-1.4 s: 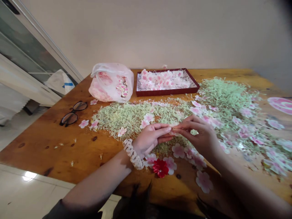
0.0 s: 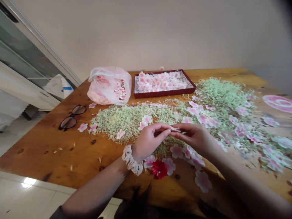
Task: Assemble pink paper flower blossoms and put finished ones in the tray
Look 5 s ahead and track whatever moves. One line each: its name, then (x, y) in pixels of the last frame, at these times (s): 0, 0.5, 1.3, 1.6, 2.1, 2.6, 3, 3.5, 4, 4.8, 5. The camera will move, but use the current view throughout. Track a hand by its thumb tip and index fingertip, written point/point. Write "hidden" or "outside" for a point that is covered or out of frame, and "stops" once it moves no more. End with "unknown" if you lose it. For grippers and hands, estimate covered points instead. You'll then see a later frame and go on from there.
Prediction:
pale pink paper blossom: (175, 130) (182, 123) (174, 127) (181, 124) (187, 118) (186, 144) (187, 150) (183, 159) (181, 158) (179, 153) (176, 150)
left hand: (171, 131)/(174, 129) (163, 124)/(167, 119) (170, 131)/(168, 132) (167, 133)/(175, 129) (172, 131)/(170, 135) (170, 131)/(163, 146) (175, 137)/(161, 152) (180, 146)/(163, 158) (180, 143)/(165, 158) (177, 139)/(169, 152) (176, 136)/(168, 150)
right hand: (171, 134)/(168, 129) (181, 124)/(179, 122) (177, 133)/(173, 131) (185, 124)/(185, 126) (187, 118)/(187, 120) (184, 144)/(182, 143) (187, 151)/(182, 149) (186, 156)/(179, 155) (183, 156)/(179, 157) (177, 149)/(177, 150) (176, 144)/(176, 145)

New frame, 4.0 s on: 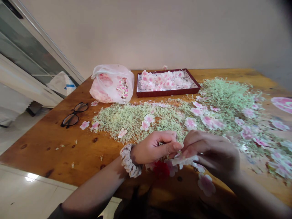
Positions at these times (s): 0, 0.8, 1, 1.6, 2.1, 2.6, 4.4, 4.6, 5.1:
pale pink paper blossom: (184, 160) (182, 155) (178, 151) (175, 140) (174, 132) (167, 139) (160, 140) stops
left hand: (185, 145)/(169, 160) (182, 141)/(173, 154) (181, 137)/(171, 151) (178, 134)/(172, 145) (174, 129)/(171, 139) (178, 137)/(177, 135) (130, 85)/(127, 80) (133, 87)/(130, 82) (131, 92)/(130, 87)
right hand: (188, 159)/(184, 160) (181, 151)/(181, 152) (180, 146)/(181, 147) (176, 139)/(179, 129) (208, 109)/(208, 110) (201, 115)/(199, 115) (198, 118)/(196, 117) stops

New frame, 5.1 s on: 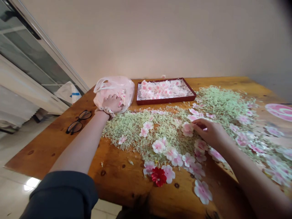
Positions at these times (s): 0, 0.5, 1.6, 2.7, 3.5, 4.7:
pink and white paper blossom: (188, 129) (188, 129) (186, 129) (177, 126) (168, 135) (166, 137)
small pink paper petal: hidden (118, 100) (157, 130) (163, 136) hidden hidden
left hand: (131, 100)/(130, 96) (123, 97)/(120, 99) (152, 131)/(154, 131) (156, 133)/(159, 128) (163, 134)/(167, 135) (167, 137)/(166, 141)
right hand: (193, 126)/(192, 125) (193, 126)/(192, 126) (188, 124)/(187, 126) (181, 128)/(181, 129) (173, 137)/(175, 139) (171, 138)/(175, 138)

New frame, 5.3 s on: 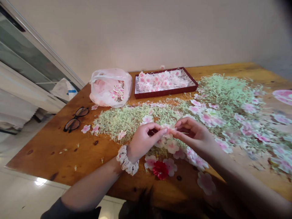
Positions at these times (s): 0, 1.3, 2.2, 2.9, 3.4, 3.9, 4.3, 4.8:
pink and white paper blossom: (167, 130) (164, 131) (165, 130) (168, 133) (169, 133) (170, 133) (171, 130) (180, 125)
left hand: (168, 130)/(166, 134) (164, 130)/(163, 133) (165, 130)/(163, 131) (168, 132)/(168, 136) (170, 136)/(172, 137) (169, 134)/(173, 135) (168, 134)/(172, 133) (168, 150)/(177, 143)
right hand: (173, 132)/(176, 129) (183, 131)/(184, 132) (183, 123)/(182, 122) (175, 141)/(172, 142) (175, 138)/(171, 138) (175, 136)/(172, 136) (171, 135)/(171, 127) (182, 127)/(180, 124)

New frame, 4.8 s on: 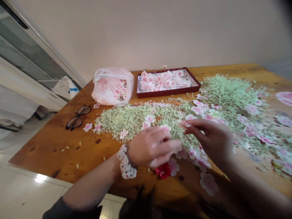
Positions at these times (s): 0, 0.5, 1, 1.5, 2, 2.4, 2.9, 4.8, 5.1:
pale pink paper blossom: hidden (163, 141) (160, 156) (157, 163) (157, 162) (160, 158) (164, 157) (169, 136) (169, 136)
pink and white paper blossom: (183, 125) (187, 135) (175, 152) (179, 156) (177, 158) (173, 155) (172, 152) (166, 129) (166, 129)
thin pale green strand: hidden hidden hidden hidden hidden hidden hidden (281, 77) outside
left hand: (172, 149)/(181, 142) (168, 136)/(167, 134) (171, 135)/(163, 146) (176, 142)/(169, 153) (175, 142)/(170, 151) (174, 139)/(169, 150) (174, 137)/(168, 148) (162, 126)/(162, 125) (162, 126)/(163, 126)
right hand: (186, 126)/(184, 123) (185, 137)/(182, 135) (180, 152)/(175, 152) (185, 153)/(179, 153) (185, 153)/(178, 154) (178, 149)/(174, 153) (175, 148)/(178, 150) (259, 80)/(266, 78) outside

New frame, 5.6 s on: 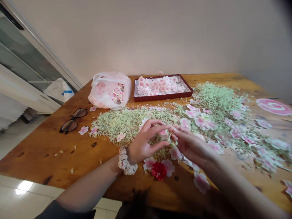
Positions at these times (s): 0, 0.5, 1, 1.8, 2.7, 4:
pink paper petal piece: hidden hidden hidden (143, 127) hidden (167, 133)
left hand: (167, 142)/(171, 129) (156, 133)/(159, 131) (152, 138)/(155, 138) (145, 129)/(140, 125) (146, 121)/(147, 122) (165, 134)/(164, 136)
right hand: (172, 130)/(172, 127) (180, 123)/(180, 123) (169, 142)/(164, 138) (177, 130)/(178, 134) (173, 133)/(170, 133) (169, 134)/(166, 129)

